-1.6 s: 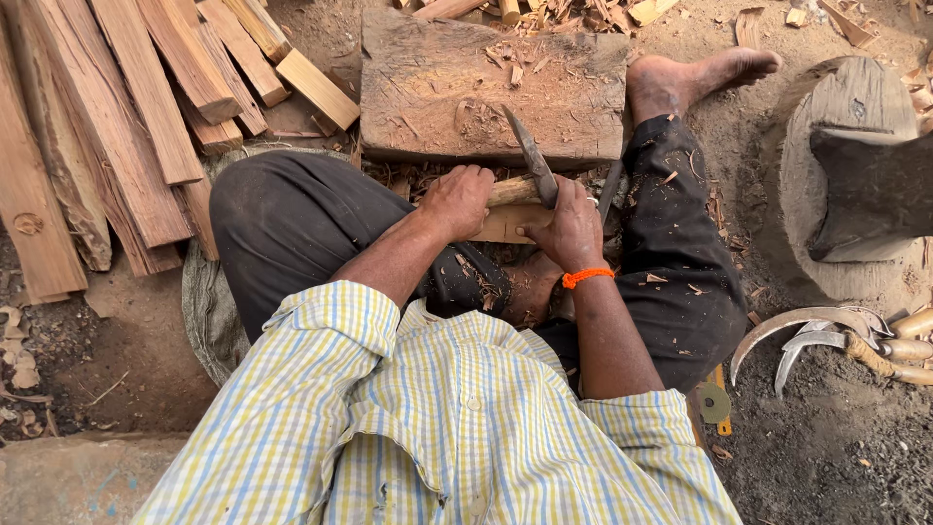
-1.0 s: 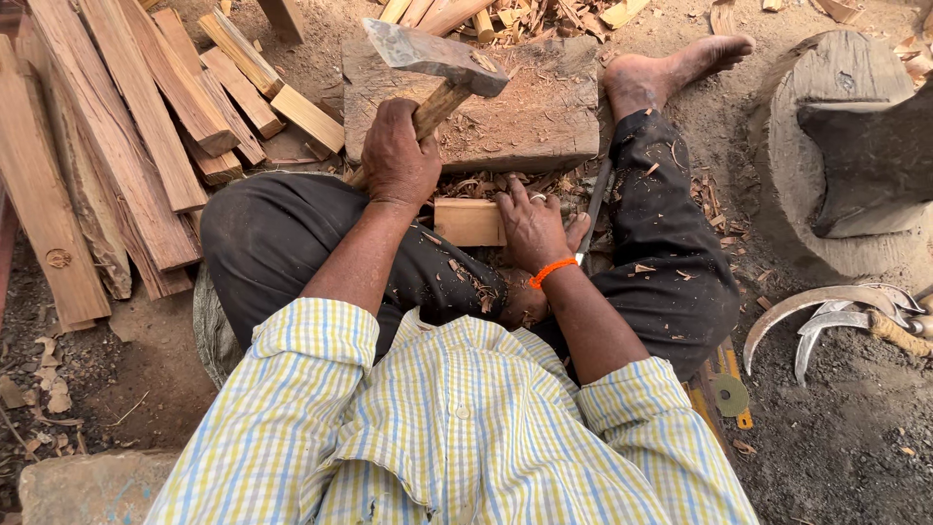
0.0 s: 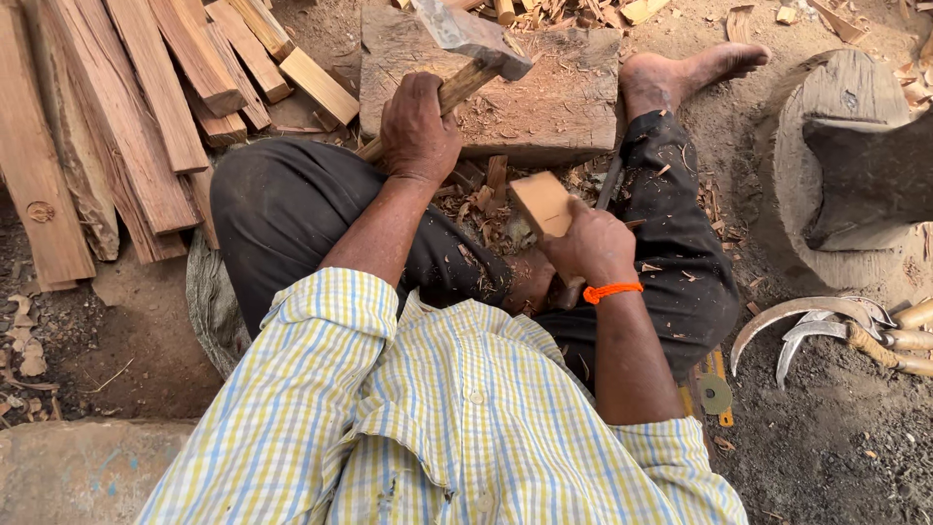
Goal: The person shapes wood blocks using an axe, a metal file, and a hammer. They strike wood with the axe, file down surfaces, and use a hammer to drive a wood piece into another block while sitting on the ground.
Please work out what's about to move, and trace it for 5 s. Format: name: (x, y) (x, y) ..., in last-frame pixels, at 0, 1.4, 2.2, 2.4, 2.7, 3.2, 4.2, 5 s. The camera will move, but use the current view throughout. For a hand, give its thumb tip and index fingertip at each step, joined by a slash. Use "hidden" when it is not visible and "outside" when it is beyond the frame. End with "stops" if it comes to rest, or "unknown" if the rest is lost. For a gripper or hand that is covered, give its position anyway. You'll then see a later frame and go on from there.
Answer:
small axe with wooden handle: (469, 76) (483, 184) (487, 180) (490, 180) (489, 174) (477, 186) stops
flat rectangular wood block: (548, 213) (501, 189) stops
long metal file: (605, 195) (605, 216) (572, 190) (554, 183) (522, 179) (517, 175) (506, 165) (483, 123)
left hand: (451, 109)/(438, 85) (447, 196)/(453, 182) (451, 199)/(451, 187) (449, 204)/(448, 189) (461, 213)/(443, 189) (594, 84)/outside (489, 82)/(474, 95) (467, 40)/(454, 51)
right hand: (537, 244)/(569, 203) (568, 272)/(619, 230) (553, 272)/(576, 207) (537, 265)/(556, 197) (536, 272)/(543, 210) (534, 288)/(538, 229) (526, 263)/(527, 200) (525, 241)/(520, 208)

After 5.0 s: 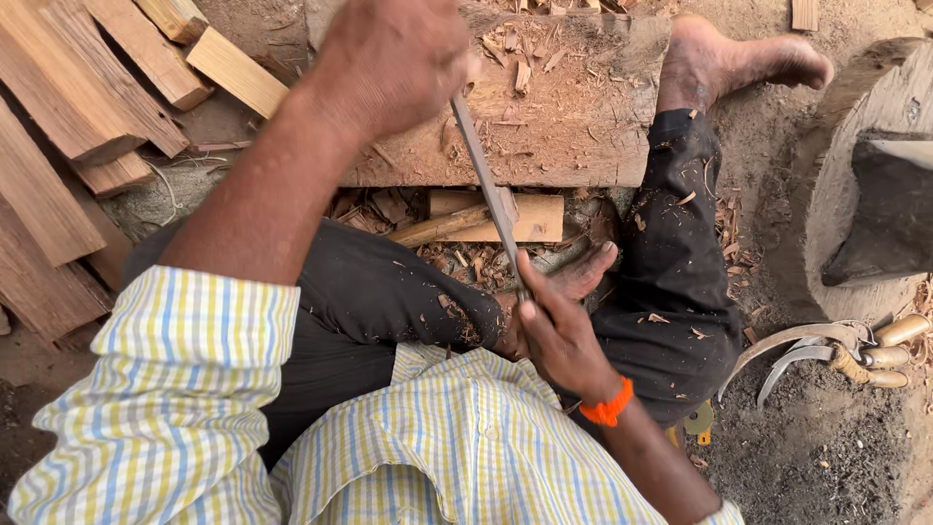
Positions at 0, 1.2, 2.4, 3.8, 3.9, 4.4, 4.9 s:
long metal file: (490, 193) (506, 214) (475, 192) (474, 172) (496, 234) (496, 245) (501, 254)
left hand: (478, 53)/(458, 59) (485, 92)/(468, 92) (447, 71)/(424, 76) (446, 29)/(429, 30) (467, 128)/(452, 123) (470, 137)/(445, 133) (470, 150)/(451, 146)
right hand: (524, 313)/(524, 261) (534, 336)/(536, 282) (513, 320)/(519, 265) (518, 298)/(521, 243) (530, 353)/(534, 298) (534, 362)/(540, 308) (535, 363)/(538, 306)

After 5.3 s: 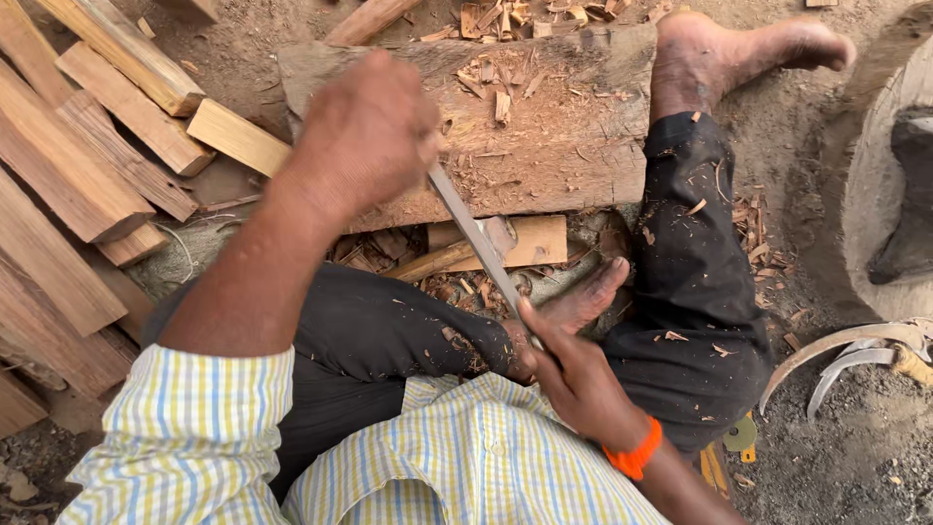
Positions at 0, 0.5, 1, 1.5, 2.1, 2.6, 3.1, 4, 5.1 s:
long metal file: (475, 236) (488, 247) (490, 260) (490, 271) (502, 276) (510, 270) (501, 259) (499, 272) (474, 194)
left hand: (430, 139)/(414, 138) (450, 153)/(429, 151) (445, 177)/(434, 173) (446, 186)/(432, 178) (464, 189)/(447, 189) (473, 184)/(457, 182) (466, 183)/(446, 178) (456, 183)/(437, 177) (426, 122)/(412, 117)
right hand: (530, 356)/(526, 301) (538, 361)/(537, 305) (550, 372)/(546, 320) (539, 388)/(537, 318) (542, 388)/(543, 321) (558, 392)/(558, 322) (541, 382)/(546, 314) (538, 392)/(540, 322) (544, 325)/(531, 251)

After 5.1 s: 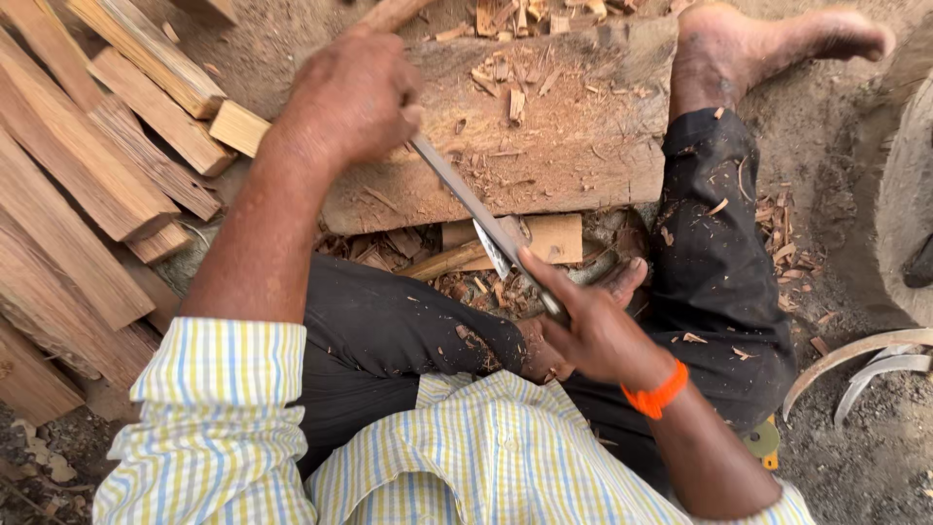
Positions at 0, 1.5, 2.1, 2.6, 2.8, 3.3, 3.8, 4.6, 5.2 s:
long metal file: (471, 203) (453, 193) (457, 207) (457, 214) (502, 277) (496, 268) (493, 259) (478, 232) (497, 260)
left hand: (419, 139)/(405, 134) (399, 120)/(384, 126) (405, 112)/(396, 114) (410, 140)/(392, 139) (466, 212)/(445, 208) (452, 196)/(434, 192) (451, 188)/(435, 186) (438, 133)/(423, 145) (454, 174)/(440, 164)
right hand: (552, 328)/(533, 255) (521, 320)/(512, 248) (526, 331)/(519, 262) (525, 342)/(522, 275) (548, 390)/(550, 324) (561, 402)/(555, 322) (551, 389)/(545, 308) (540, 367)/(539, 295) (549, 393)/(548, 317)

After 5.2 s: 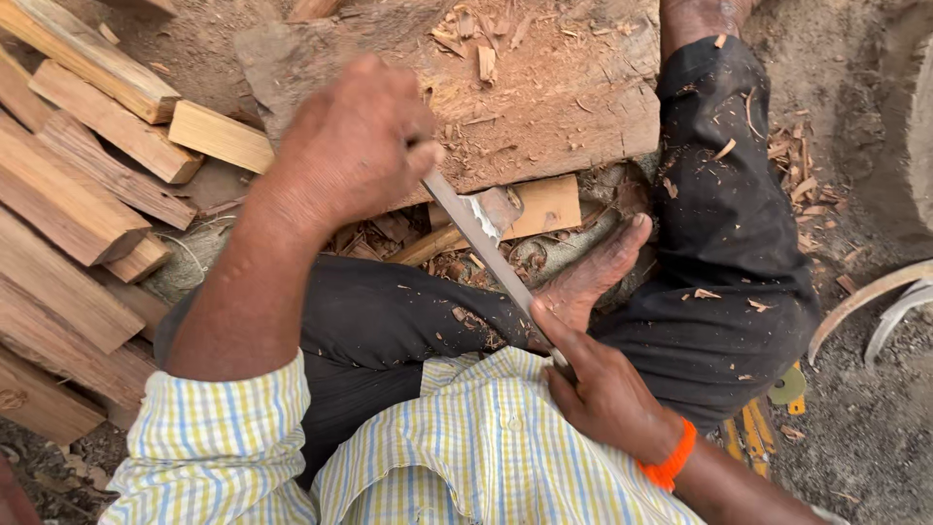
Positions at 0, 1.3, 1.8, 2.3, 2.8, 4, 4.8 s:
long metal file: (478, 242) (448, 225) (456, 231) (468, 240) (479, 256) (436, 180) (478, 259)
left hand: (424, 156)/(409, 146) (388, 145)/(377, 140) (399, 158)/(384, 152) (417, 163)/(402, 157) (421, 167)/(408, 164) (385, 110)/(368, 115) (426, 198)/(411, 185)
right hand: (544, 373)/(536, 296) (529, 350)/(514, 280) (536, 358)/(523, 287) (533, 361)/(526, 289) (547, 378)/(537, 302) (532, 316)/(509, 235) (545, 369)/(529, 300)

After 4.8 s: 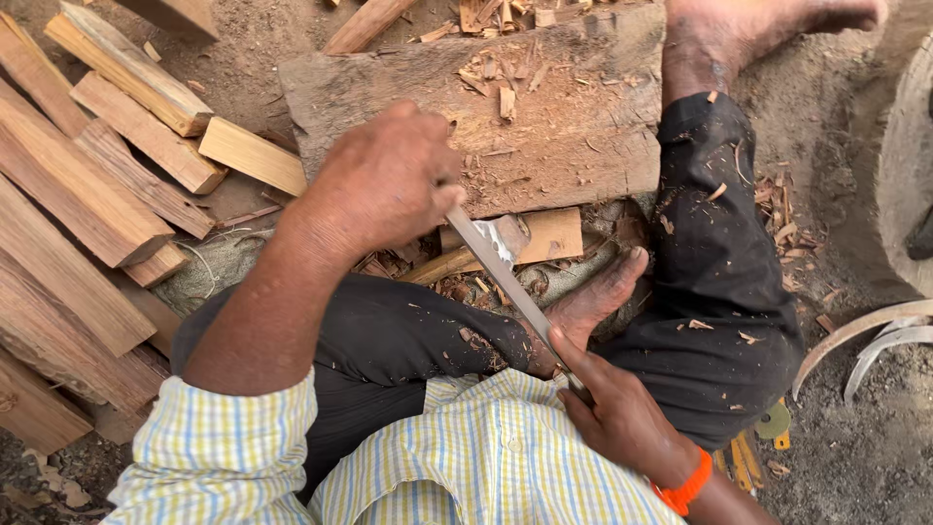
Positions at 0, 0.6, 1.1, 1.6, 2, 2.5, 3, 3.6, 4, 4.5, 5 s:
long metal file: (499, 271) (493, 246) (483, 231) (472, 203) (500, 267) (506, 269) (507, 262) (486, 187) (507, 254) (512, 254) (515, 254)
left hand: (452, 208)/(437, 193) (453, 165)/(440, 164) (445, 156)/(434, 154) (438, 113)/(420, 116) (460, 187)/(447, 183) (453, 188)/(438, 186) (462, 197)/(443, 197) (439, 97)/(425, 108) (468, 181)/(452, 181) (473, 177)/(453, 175) (185, 271)/(159, 241)
right hand: (554, 384)/(547, 315) (550, 384)/(547, 307) (545, 361)/(541, 291) (529, 340)/(527, 264) (554, 387)/(549, 314) (564, 391)/(555, 316) (554, 388)/(555, 315) (542, 318)/(543, 247) (571, 391)/(564, 312) (573, 388)/(569, 311) (558, 378)/(567, 326)

